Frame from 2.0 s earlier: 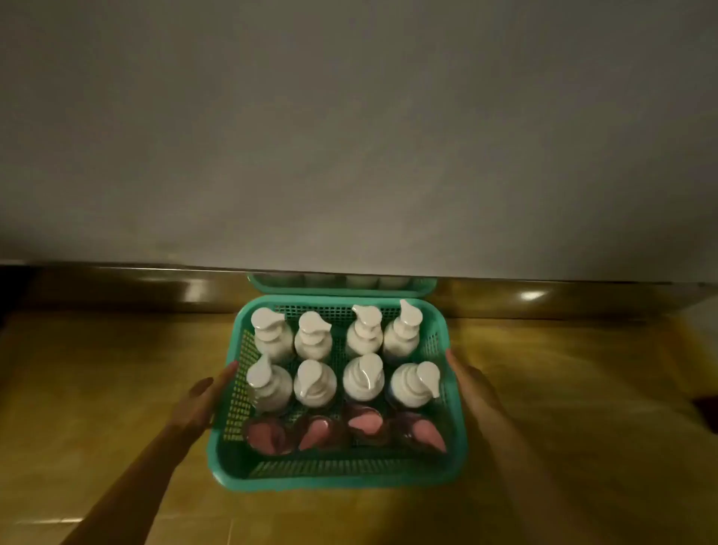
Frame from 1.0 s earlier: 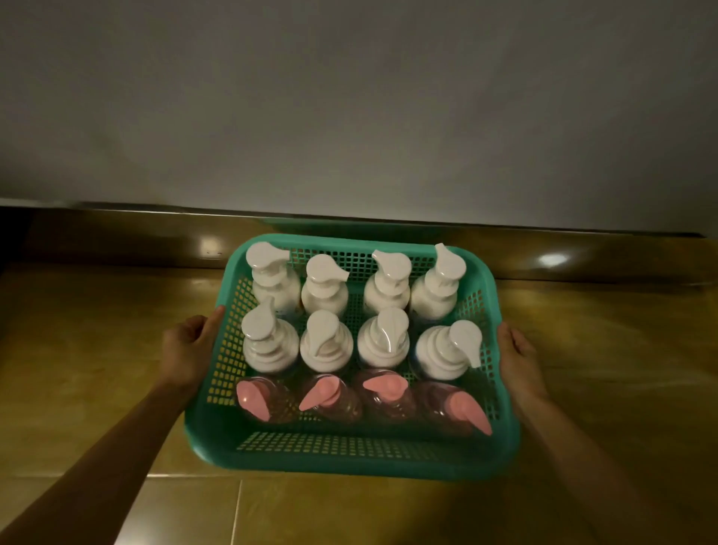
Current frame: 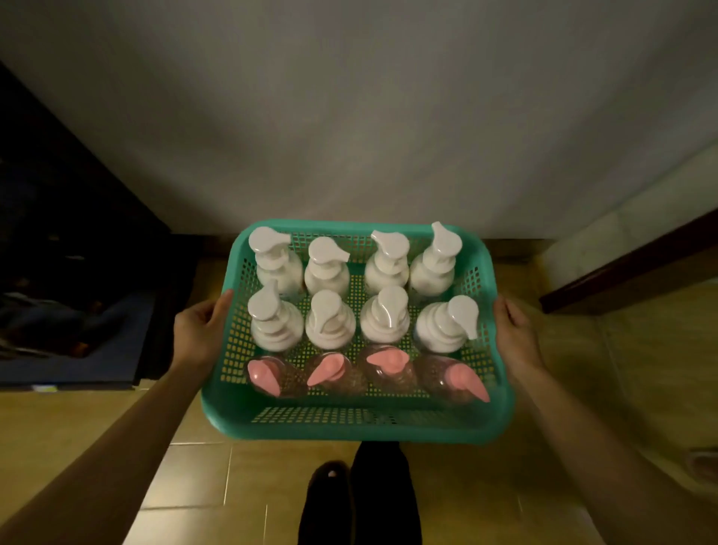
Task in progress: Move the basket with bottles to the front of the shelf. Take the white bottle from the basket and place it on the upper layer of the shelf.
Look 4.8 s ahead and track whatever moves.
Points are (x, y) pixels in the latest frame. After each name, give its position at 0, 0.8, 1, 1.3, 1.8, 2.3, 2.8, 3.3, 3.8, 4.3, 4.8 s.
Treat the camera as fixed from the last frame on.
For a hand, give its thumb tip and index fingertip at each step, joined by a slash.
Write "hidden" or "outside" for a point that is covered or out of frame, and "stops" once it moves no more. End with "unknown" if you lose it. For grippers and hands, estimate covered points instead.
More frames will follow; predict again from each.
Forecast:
teal plastic basket: (359, 334) outside outside outside outside outside outside outside outside stops
white pump bottle with fruit label: (277, 263) (255, 521) outside outside outside outside outside outside outside outside outside
white pump bottle with fruit label: (326, 267) (329, 540) outside outside outside outside outside outside outside outside outside
white pump bottle with fruit label: (387, 263) outside outside outside hidden hidden outside outside outside outside outside
white pump bottle with fruit label: (434, 263) outside outside outside outside hidden outside outside outside outside outside
white pump bottle with blue label: (274, 320) outside outside outside outside outside outside outside outside outside outside
white pump bottle with blue label: (330, 320) outside outside outside outside outside outside outside outside outside outside
white pump bottle with blue label: (385, 316) outside outside outside outside hidden outside outside outside outside outside
white pump bottle with blue label: (445, 325) outside outside outside hidden hidden outside outside outside outside outside
clear pink pump bottle: (273, 376) outside outside outside outside outside outside outside outside stops
clear pink pump bottle: (334, 374) outside outside outside outside outside outside outside outside stops
left hand: (230, 290)/(233, 319) outside outside outside outside outside outside outside outside outside outside
right hand: (496, 299)/(480, 312) outside outside outside unknown

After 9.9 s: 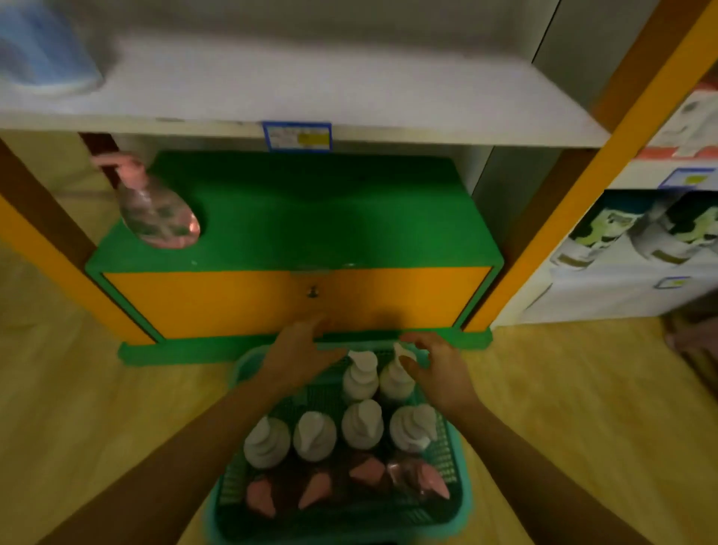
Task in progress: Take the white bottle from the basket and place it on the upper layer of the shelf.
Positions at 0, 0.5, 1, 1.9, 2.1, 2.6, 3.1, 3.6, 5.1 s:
white pump bottle with fruit label: (361, 376) (365, 375) (339, 322) hidden hidden hidden hidden hidden outside
white pump bottle with fruit label: (397, 375) (397, 374) (406, 325) hidden hidden outside outside stops
left hand: (348, 347)/(334, 316) (374, 371)/(369, 349) (365, 288)/(358, 252) unknown
right hand: (402, 356)/(400, 334) (395, 368)/(404, 352) (412, 283)/(413, 261) unknown

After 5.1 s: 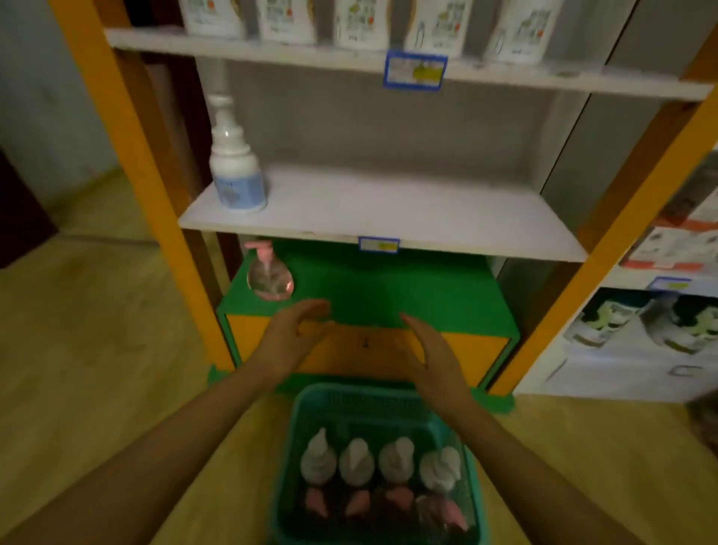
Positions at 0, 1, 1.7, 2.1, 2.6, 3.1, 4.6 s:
white pump bottle with blue label: (319, 461) (315, 440) (263, 315) (201, 232) (201, 229) (234, 237) (353, 175)
white pump bottle with blue label: (357, 463) (351, 443) (330, 321) (293, 198) (289, 174) (292, 164) (292, 164)
left hand: (329, 324)/(331, 302) (323, 439)/(322, 415) (286, 270)/(286, 251) (230, 180)/(220, 156) (219, 186)/(203, 163) (246, 189)/(238, 169) (331, 193)/(337, 194)
right hand: (395, 343)/(399, 314) (350, 440)/(359, 420) (330, 288)/(344, 266) (288, 152)/(306, 134) (277, 128)/(295, 117) (293, 235)/(278, 196) (345, 188)/(366, 167)

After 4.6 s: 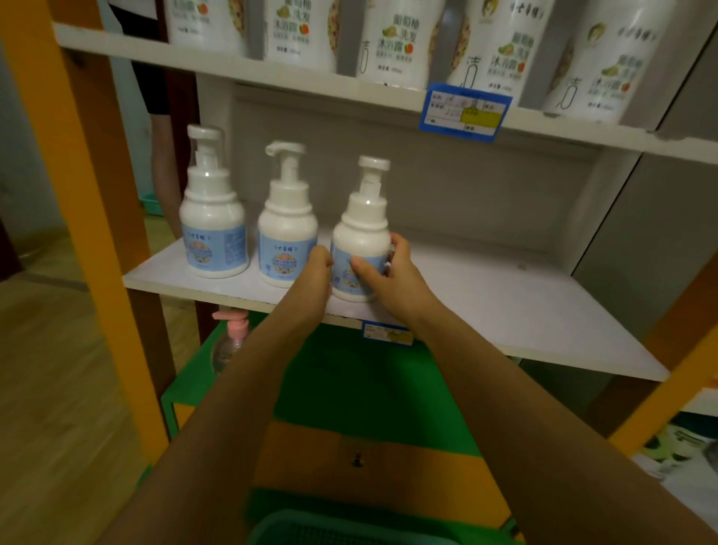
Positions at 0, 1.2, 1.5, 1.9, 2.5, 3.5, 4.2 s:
white pump bottle with blue label: hidden outside outside outside (405, 349) (383, 277) (537, 286)
white pump bottle with blue label: hidden outside outside outside (499, 306) (436, 260) (436, 260)
left hand: (332, 262)/(339, 263) outside outside outside/(431, 484) (441, 262)/(430, 201) (421, 203)/(406, 147) (564, 237)/(516, 206)
right hand: (351, 257)/(378, 234) outside outside (500, 522)/(501, 483) (539, 203)/(546, 178) (506, 222)/(506, 193) (538, 296)/(545, 257)

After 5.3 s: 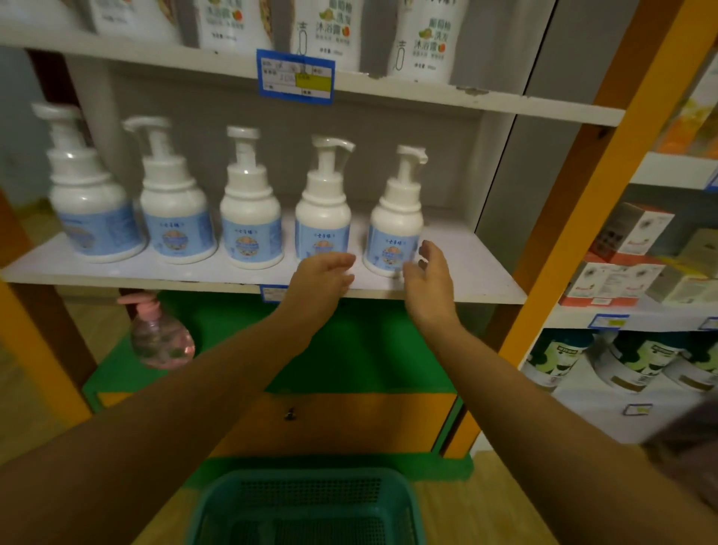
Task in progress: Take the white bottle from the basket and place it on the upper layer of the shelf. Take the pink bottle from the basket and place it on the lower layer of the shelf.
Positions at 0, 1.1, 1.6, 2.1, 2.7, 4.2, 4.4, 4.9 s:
clear pink pump bottle: hidden outside outside (68, 487) (23, 368) (250, 363) (271, 356) (289, 347)
clear pink pump bottle: hidden outside outside (213, 455) (209, 363) (213, 337) stops
left hand: (346, 275)/(355, 258) outside outside (128, 424)/(131, 383) (80, 316)/(57, 303) (256, 337)/(261, 318) (259, 349)/(276, 334) (275, 353)/(283, 335)
right hand: (409, 257)/(421, 241) outside outside (213, 416)/(235, 376) (212, 335)/(220, 311) (275, 376)/(278, 342) (290, 368)/(295, 336) (300, 360)/(306, 332)

